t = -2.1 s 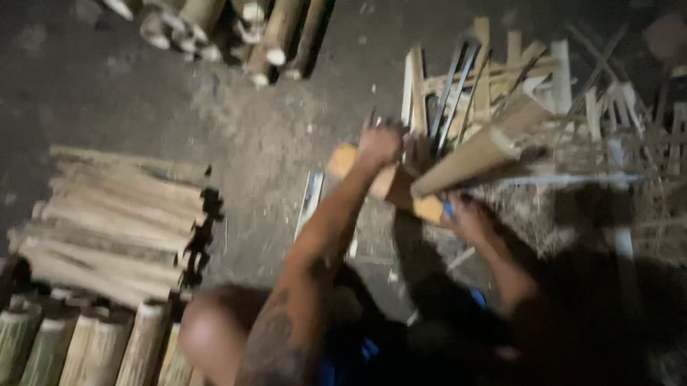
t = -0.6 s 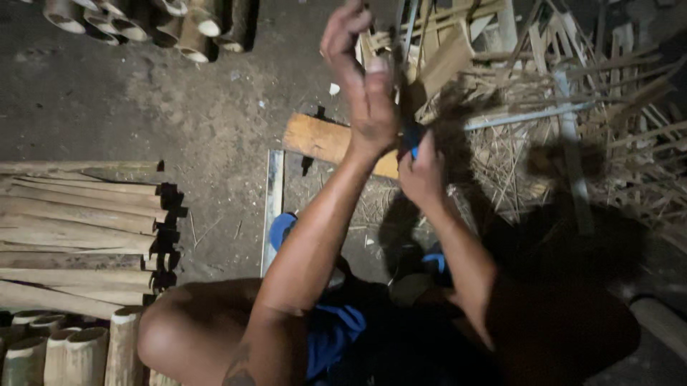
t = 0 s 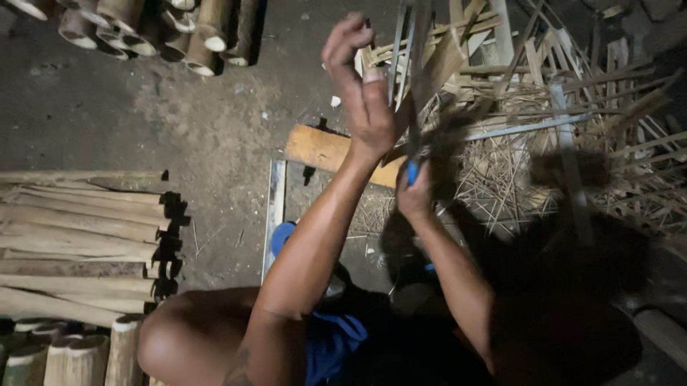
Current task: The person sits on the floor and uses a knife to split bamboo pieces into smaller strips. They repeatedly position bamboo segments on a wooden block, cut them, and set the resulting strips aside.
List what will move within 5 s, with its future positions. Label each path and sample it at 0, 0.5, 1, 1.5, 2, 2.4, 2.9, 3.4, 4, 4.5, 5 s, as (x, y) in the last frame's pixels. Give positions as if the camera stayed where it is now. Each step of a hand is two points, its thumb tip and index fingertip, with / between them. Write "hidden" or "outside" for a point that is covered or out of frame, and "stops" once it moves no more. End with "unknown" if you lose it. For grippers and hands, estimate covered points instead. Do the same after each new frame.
long knife with blue handle: (413, 123) (391, 181) (386, 152) (396, 179) (374, 157) (382, 171) (357, 137) (377, 147) (394, 172) (402, 193) (397, 181)
split bamboo slat: (378, 75) (353, 122) (369, 153) (358, 155) (353, 146) (356, 149) (349, 134) (352, 135) (344, 135) (299, 95) (351, 95)
left hand: (374, 69)/(364, 32) (333, 69)/(330, 49) (370, 134)/(362, 132) (343, 131)/(340, 128) (325, 119)/(319, 112) (338, 133)/(335, 101) (338, 117)/(331, 110) (337, 115)/(328, 113) (309, 101)/(302, 94) (325, 125)/(313, 116) (366, 140)/(355, 137)
right hand: (400, 174)/(407, 156) (404, 228)/(413, 210) (414, 223)/(403, 229) (408, 209)/(410, 220) (382, 204)/(386, 208) (400, 204)/(398, 217) (386, 202)/(388, 202) (393, 190)/(391, 195) (392, 189)/(394, 204) (406, 209)/(403, 226) (406, 215)/(402, 233)

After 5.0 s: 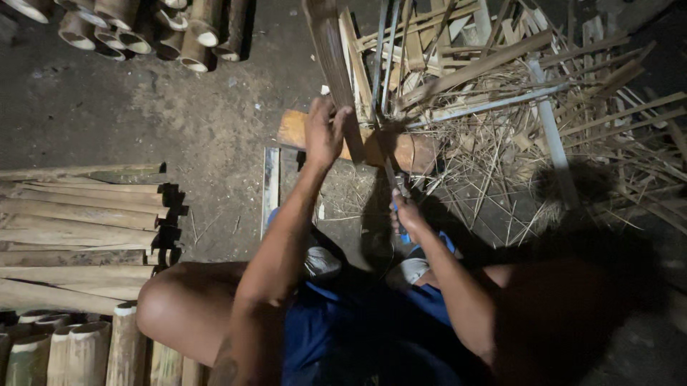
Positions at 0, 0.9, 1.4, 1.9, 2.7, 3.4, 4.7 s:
long knife with blue handle: (386, 161) (389, 161) (388, 158) (392, 157) (363, 135) (387, 148) (197, 217)
split bamboo slat: (337, 75) (323, 130) (335, 127) (334, 112) (324, 93) (273, 75) hidden
left hand: (350, 113)/(341, 111) (254, 84)/(274, 93) (288, 78)/(304, 88) (309, 74)/(315, 63) (309, 62)/(280, 54) (295, 102)/(288, 99) (197, 220)/(182, 227)
right hand: (396, 193)/(393, 210) (385, 179)/(388, 178) (392, 184)/(393, 195) (401, 184)/(401, 202) (376, 180)/(376, 184) (393, 184)/(393, 200) (232, 233)/(241, 220)

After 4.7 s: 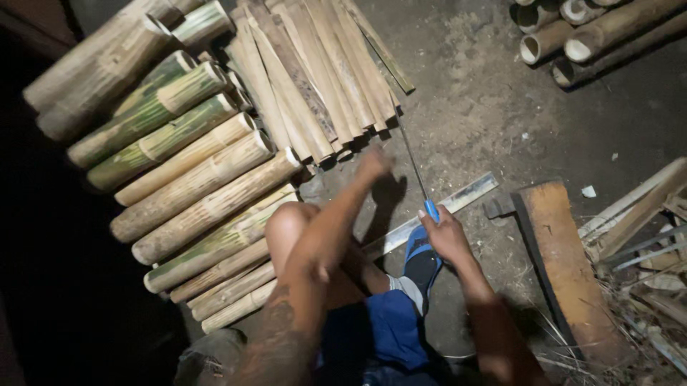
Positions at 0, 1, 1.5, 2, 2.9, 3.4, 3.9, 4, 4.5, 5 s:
long knife with blue handle: (415, 172) (665, 236) outside outside outside outside outside outside (678, 341) (645, 344)
wide split bamboo slat: hidden (633, 162) outside outside outside hidden hidden hidden hidden outside
left hand: (395, 159)/(379, 149) (572, 192)/(578, 153) outside outside outside unknown
right hand: (424, 214)/(434, 209) (595, 294)/(606, 284) outside outside outside outside outside outside (633, 385)/outside (611, 373)/(638, 360)

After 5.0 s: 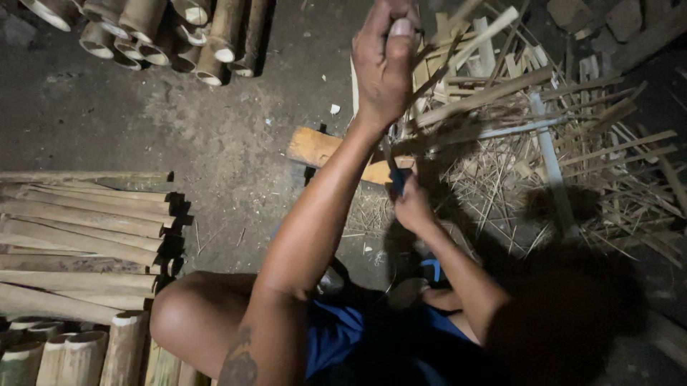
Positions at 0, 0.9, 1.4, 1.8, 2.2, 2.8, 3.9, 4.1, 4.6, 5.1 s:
long knife with blue handle: (391, 155) (376, 162) (377, 162) (377, 166) (383, 172) (376, 143) (366, 159) (388, 176) (360, 126) (383, 169)
wide split bamboo slat: (399, 75) (386, 37) (378, 31) (387, 32) (358, 89) (360, 114) (336, 114) (328, 113) (349, 93) (344, 97)
left hand: (401, 28)/(409, 13) outside outside outside outside (334, 63)/(328, 52) (289, 68)/(283, 55) (274, 78)/(270, 44) (329, 56)/(301, 56) (331, 46)/(308, 42)
right hand: (400, 188)/(401, 166) (382, 179)/(387, 173) (380, 181)/(388, 178) (380, 182)/(388, 182) (404, 205)/(406, 199) (397, 193)/(391, 198) (373, 190)/(377, 180) (391, 196)/(397, 202) (374, 172)/(371, 182) (392, 189)/(394, 203)

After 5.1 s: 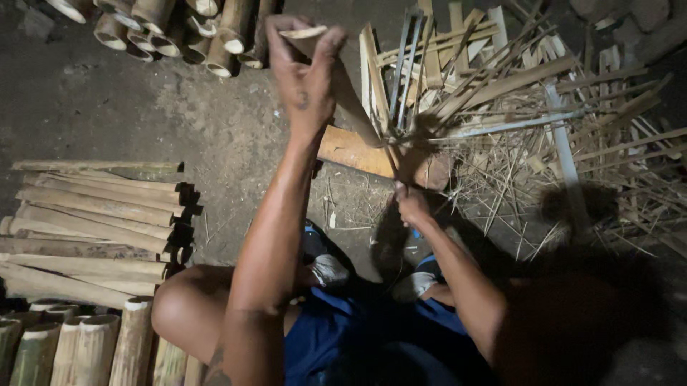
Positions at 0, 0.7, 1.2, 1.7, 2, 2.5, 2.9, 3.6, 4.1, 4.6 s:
long knife with blue handle: (391, 161) (388, 152) (386, 154) (404, 173) (410, 168) (384, 143) (394, 165) stops
wide split bamboo slat: (343, 88) (348, 75) (318, 74) (320, 63) (363, 48) (351, 90) (334, 112) (335, 101) (342, 77) (316, 74)
left hand: (335, 34)/(312, 30) (347, 44)/(318, 23) (303, 36)/(278, 19) (329, 85)/(298, 65) (360, 83)/(358, 64) (322, 54)/(329, 28) (304, 61)/(319, 72) (327, 80)/(298, 39) (347, 58)/(294, 14) (320, 57)/(271, 57)
right hand: (399, 181)/(401, 195) (397, 179)/(395, 200) (396, 182)/(398, 191) (412, 200)/(408, 212) (413, 198)/(410, 215) (400, 189)/(396, 199) (401, 189)/(404, 199) (406, 197)/(407, 212) (405, 189)/(407, 199) (393, 185)/(397, 192)

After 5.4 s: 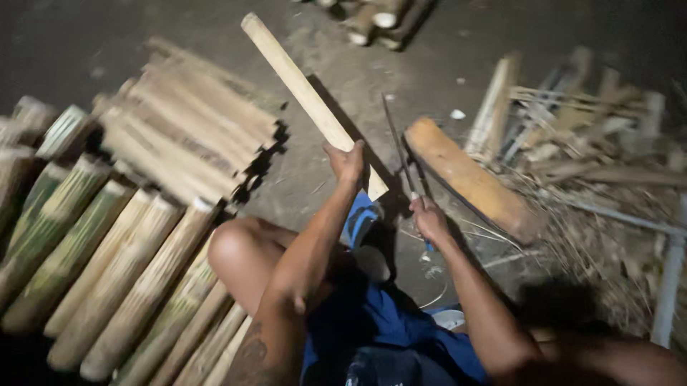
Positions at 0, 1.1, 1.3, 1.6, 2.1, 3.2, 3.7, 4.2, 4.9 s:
long knife with blue handle: (401, 159) (353, 124) (376, 96) (437, 94) (490, 86) (498, 174) (526, 220) (566, 209) (545, 167)
thick hollow bamboo tube: (393, 9) (393, 9) (393, 9) (393, 9) outside (502, 86) (525, 171) (511, 183) (514, 167)
left hand: (362, 144)/(340, 142) (303, 119)/(298, 105) (335, 114)/(330, 99) (382, 109)/(373, 91) (456, 26)/outside (496, 132)/(483, 63) (523, 210)/(528, 131) (508, 225)/(518, 151) (516, 225)/(517, 139)
right hand: (415, 195)/(413, 207) (375, 175)/(382, 180) (384, 155)/(387, 160) (427, 146)/(429, 155) (471, 136)/(474, 143) (483, 226)/(489, 220) (503, 257)/(511, 244) (535, 290)/(558, 271) (524, 234)/(549, 223)

